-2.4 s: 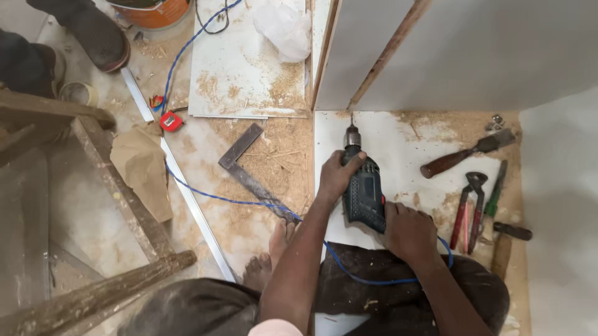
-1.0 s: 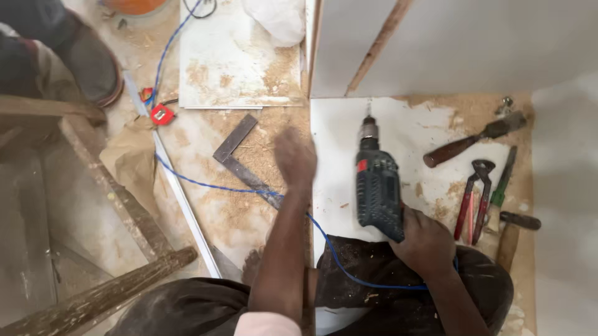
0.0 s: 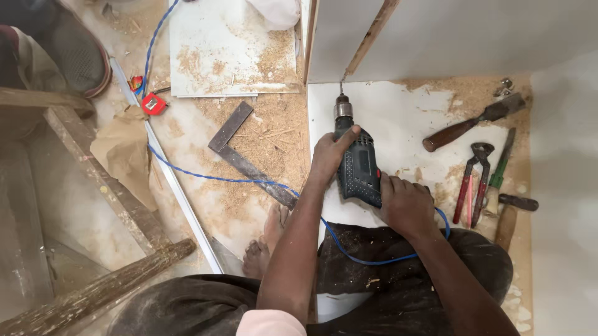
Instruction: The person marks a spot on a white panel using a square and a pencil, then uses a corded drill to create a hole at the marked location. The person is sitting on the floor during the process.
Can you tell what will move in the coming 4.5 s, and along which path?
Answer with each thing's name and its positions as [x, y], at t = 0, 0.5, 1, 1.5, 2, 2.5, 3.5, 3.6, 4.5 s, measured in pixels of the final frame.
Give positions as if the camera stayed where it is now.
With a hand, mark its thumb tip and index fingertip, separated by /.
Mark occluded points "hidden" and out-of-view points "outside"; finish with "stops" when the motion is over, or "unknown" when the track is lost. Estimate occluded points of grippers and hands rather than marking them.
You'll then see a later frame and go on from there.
right hand: [375, 198]/[385, 174] [365, 202]/[386, 175] [361, 200]/[386, 178] [365, 205]/[387, 182] [367, 204]/[388, 184] [364, 202]/[390, 185] [372, 203]/[390, 180] stops

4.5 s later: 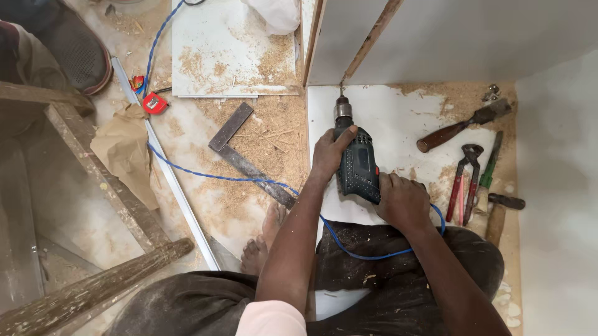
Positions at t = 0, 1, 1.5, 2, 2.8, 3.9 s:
dark green corded drill: [357, 161] [358, 160] [361, 160] [395, 127] [397, 110] [399, 99]
left hand: [353, 128]/[347, 137] [354, 128]/[348, 138] [357, 128]/[352, 133] [375, 99]/[380, 99] [372, 79]/[378, 89] [369, 67]/[380, 78]
right hand: [364, 200]/[383, 178] [363, 201]/[384, 178] [375, 200]/[388, 178] [399, 171]/[405, 159] [407, 150]/[405, 145] [410, 141]/[407, 133]

